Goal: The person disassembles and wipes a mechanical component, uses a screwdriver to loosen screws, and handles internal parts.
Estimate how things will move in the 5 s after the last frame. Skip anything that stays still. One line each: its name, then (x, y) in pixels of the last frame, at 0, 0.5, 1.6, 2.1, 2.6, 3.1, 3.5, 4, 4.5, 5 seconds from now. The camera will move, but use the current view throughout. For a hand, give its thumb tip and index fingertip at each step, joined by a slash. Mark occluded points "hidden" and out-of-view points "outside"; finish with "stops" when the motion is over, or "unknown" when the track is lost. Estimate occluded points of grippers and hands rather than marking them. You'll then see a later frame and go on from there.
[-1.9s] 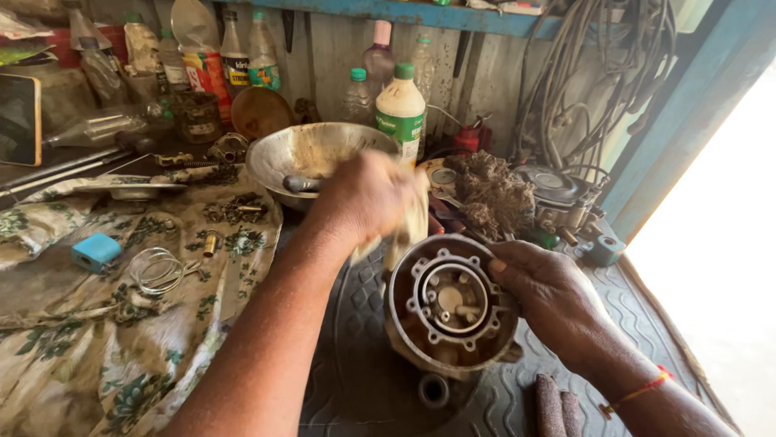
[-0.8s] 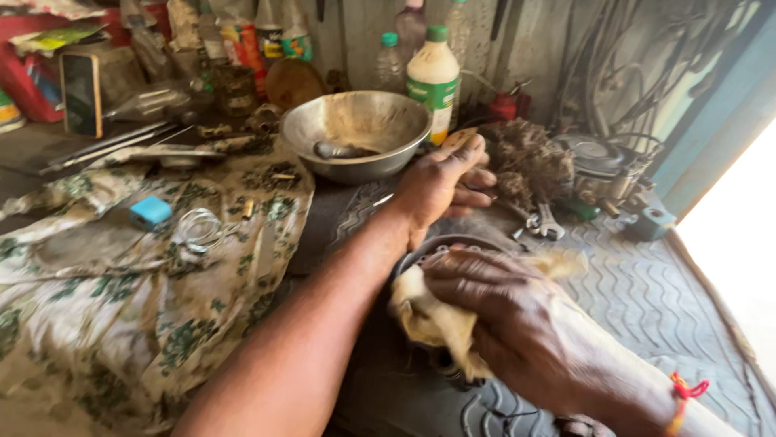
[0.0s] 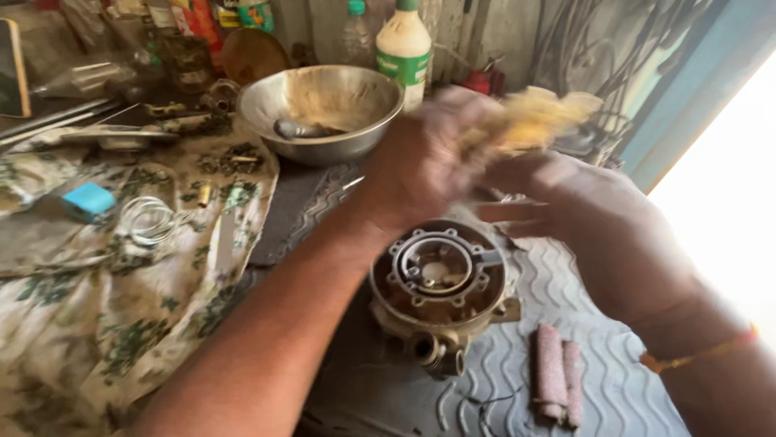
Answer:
round metal housing: (439, 282) (439, 282) (474, 287) (469, 282) (467, 283) (468, 276) (461, 278) (461, 273) (467, 279) (463, 285)
cream cloth rag: (533, 121) (378, 216) stops
left hand: (524, 134)/(518, 119) (447, 198)/(446, 175) (436, 323)/(398, 199) (450, 352)/(433, 250) (444, 347)/(427, 259) (448, 340)/(422, 250) (451, 341)/(428, 257) (444, 338)/(421, 247) (441, 339)/(425, 251) (446, 345)/(427, 257)
right hand: (523, 200)/(514, 180) (549, 364)/(556, 346) (558, 293)/(563, 292) (550, 306)/(540, 288) (524, 350)/(471, 320) (502, 372)/(471, 317) (486, 383)/(482, 286) (476, 407)/(464, 296) (508, 331)/(501, 271) (499, 343)/(502, 261)

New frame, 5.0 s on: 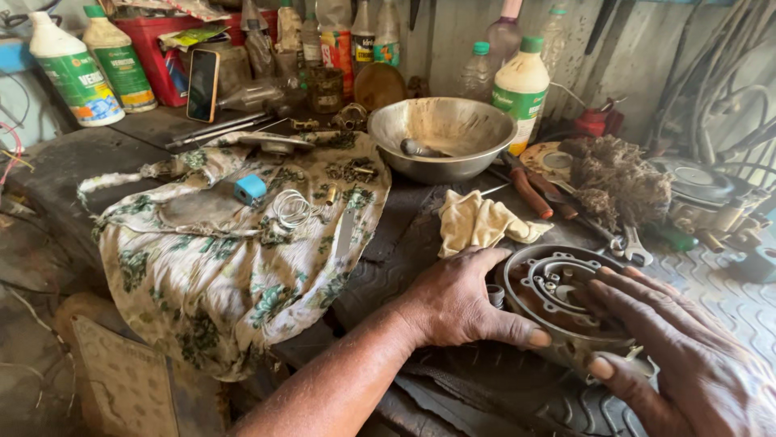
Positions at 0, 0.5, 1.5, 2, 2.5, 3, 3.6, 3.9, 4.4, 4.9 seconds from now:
round metal housing: (563, 300) (562, 291) (571, 271) (578, 267) (543, 296) (568, 315) (579, 305) (580, 304) (563, 291) (549, 272)
rolled reddish-brown sandpaper: hidden hidden hidden hidden hidden hidden (543, 235) (744, 186) (678, 232) (678, 236)
left hand: (547, 349)/(528, 267) (540, 345)/(527, 259) (538, 342)/(524, 264) (531, 338)/(522, 261) (534, 338)/(528, 253) (535, 341)/(525, 253) (531, 336)/(530, 239) (529, 334)/(533, 247) (512, 291)/(518, 221) (495, 216)/(481, 219)
right hand: (597, 366)/(609, 283) (592, 360)/(602, 282) (555, 406)/(539, 302) (514, 374)/(508, 259) (552, 331)/(541, 246) (545, 296)/(542, 235) (567, 259)/(552, 237) (773, 178)/(742, 161) (702, 219)/(673, 209) (711, 214)/(692, 200)

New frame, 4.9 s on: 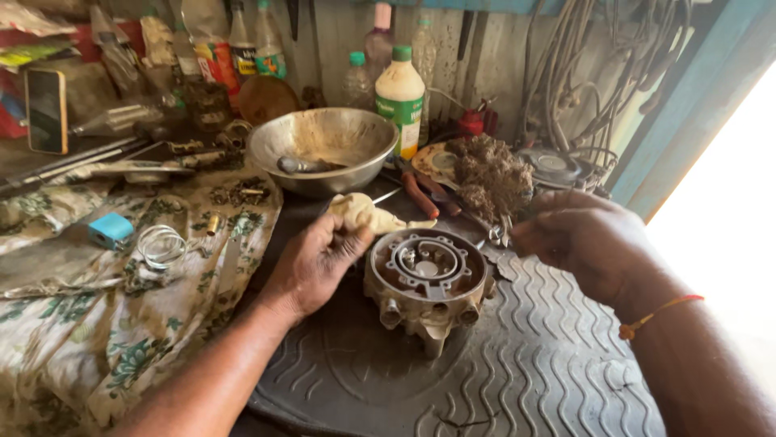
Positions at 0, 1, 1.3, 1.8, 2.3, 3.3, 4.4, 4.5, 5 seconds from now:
round metal housing: (428, 279) (423, 268) (429, 273) (428, 278) (424, 268) (422, 263) (424, 259) (416, 267) (427, 268)
rolled reddish-brown sandpaper: (527, 231) (510, 247) (495, 278) (485, 298) (474, 294) (427, 324) (418, 305) (398, 312) (435, 317)
left hand: (369, 233)/(365, 236) (402, 214)/(409, 214) (408, 215)/(411, 217) (403, 216)/(407, 215) (400, 207)/(407, 208) (387, 176)/(403, 207) (388, 177)/(409, 207) (390, 181)/(412, 211) (385, 174)/(407, 207)
right hand: (546, 209)/(534, 198) (510, 238)/(501, 237) (481, 264)/(482, 260) (462, 277)/(484, 276) (471, 284)/(488, 288) (414, 302)/(435, 292) (408, 298)/(427, 291) (400, 293)/(423, 287) (413, 296)/(427, 285)

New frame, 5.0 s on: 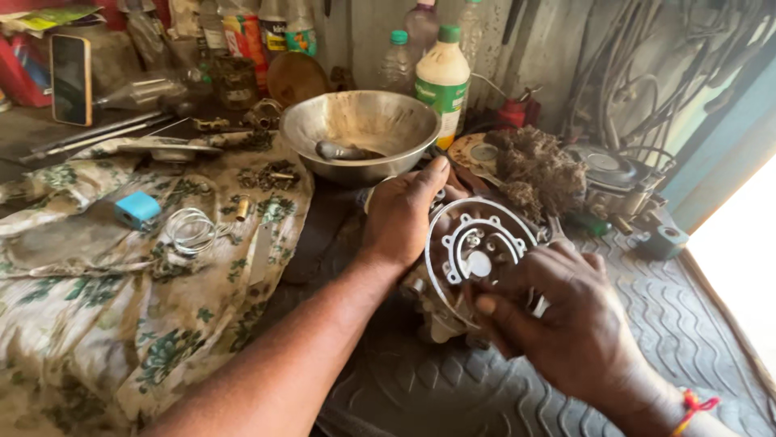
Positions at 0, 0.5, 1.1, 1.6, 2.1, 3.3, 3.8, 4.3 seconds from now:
round metal housing: (477, 265) (460, 262) (476, 272) (466, 270) (478, 263) (464, 269) (466, 276) (467, 266)
rolled reddish-brown sandpaper: (491, 322) (456, 278) (490, 238) (471, 238) (547, 229) (511, 250) (507, 269) (490, 295)
left hand: (436, 159)/(456, 196) (437, 157)/(459, 191) (439, 162)/(463, 196) (443, 157)/(463, 190) (460, 183)/(457, 200) (438, 189)/(445, 201) stops
right hand: (467, 297)/(482, 286) (455, 267)/(483, 265) (475, 231)/(496, 237) (479, 231)/(504, 231) (553, 211)/(544, 209) (509, 237)/(524, 246) (506, 256)/(529, 263) (496, 268)/(520, 273)

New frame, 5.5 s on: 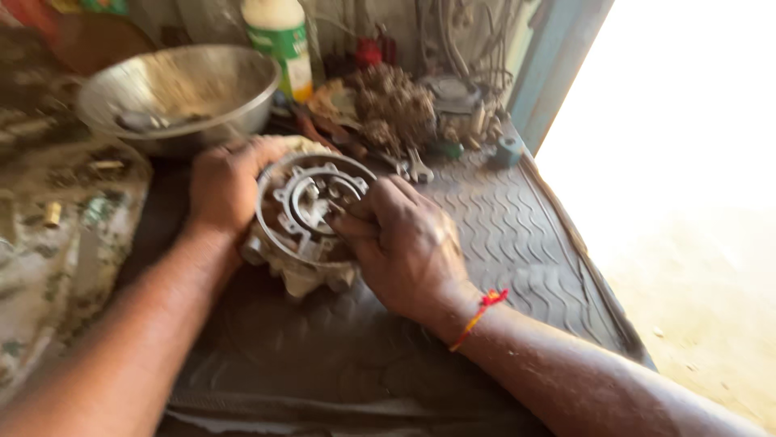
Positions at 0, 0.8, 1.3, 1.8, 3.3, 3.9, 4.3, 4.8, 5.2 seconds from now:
round metal housing: (313, 218) (318, 212) (320, 204) (317, 208) (342, 246) (341, 240) (323, 260) (342, 240) (352, 249)
rolled reddish-brown sandpaper: (341, 225) (364, 198) (357, 185) hidden (345, 192) (350, 213) (276, 213) (317, 166) (302, 150)
left hand: (279, 149)/(292, 134) (271, 141)/(281, 138) (273, 149)/(279, 144) (261, 135)/(277, 139) (285, 135)/(306, 154) (282, 141)/(307, 152) (280, 129)/(306, 149) (264, 108)/(300, 140) (271, 121)/(306, 135)
right hand: (348, 208)/(369, 205) (355, 182)/(373, 182) (358, 187)/(378, 191) (337, 207)/(357, 209) (346, 183)/(354, 171) (323, 190)/(336, 174) (292, 195)/(303, 182) (319, 158)/(332, 149) (309, 151)/(321, 139)

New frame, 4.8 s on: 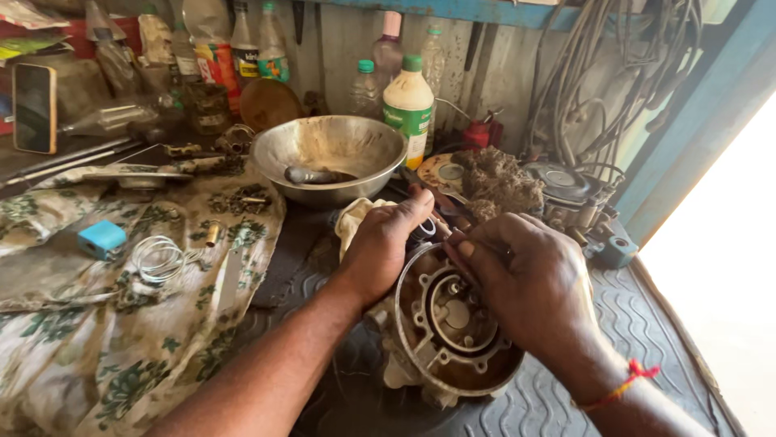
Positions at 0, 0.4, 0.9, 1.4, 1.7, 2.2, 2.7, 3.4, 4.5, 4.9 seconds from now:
round metal housing: (451, 323) (457, 333) (416, 333) (429, 283) (452, 268) (414, 223) (407, 247) (458, 326) (433, 283) (433, 337)
rolled reddish-brown sandpaper: (461, 257) (456, 243) (495, 256) (528, 267) (531, 270) (546, 259) (544, 270) (582, 244) (501, 303) (524, 262)
left hand: (422, 198)/(440, 227) (420, 207)/(444, 222) (414, 204)/(431, 227) (406, 196)/(413, 203) (482, 296)/(481, 261) (446, 190)/(432, 185) (433, 208)/(423, 189) (427, 211)/(423, 206) (409, 204)/(422, 221) (426, 240)/(443, 248)
right hand: (466, 251)/(477, 244) (463, 246)/(474, 236) (390, 321)/(388, 306) (527, 250)/(530, 261) (531, 249)/(542, 263) (539, 242)/(543, 248) (538, 243)/(550, 247) (584, 214)/(574, 227) (489, 285)/(489, 306) (526, 262)/(544, 296)

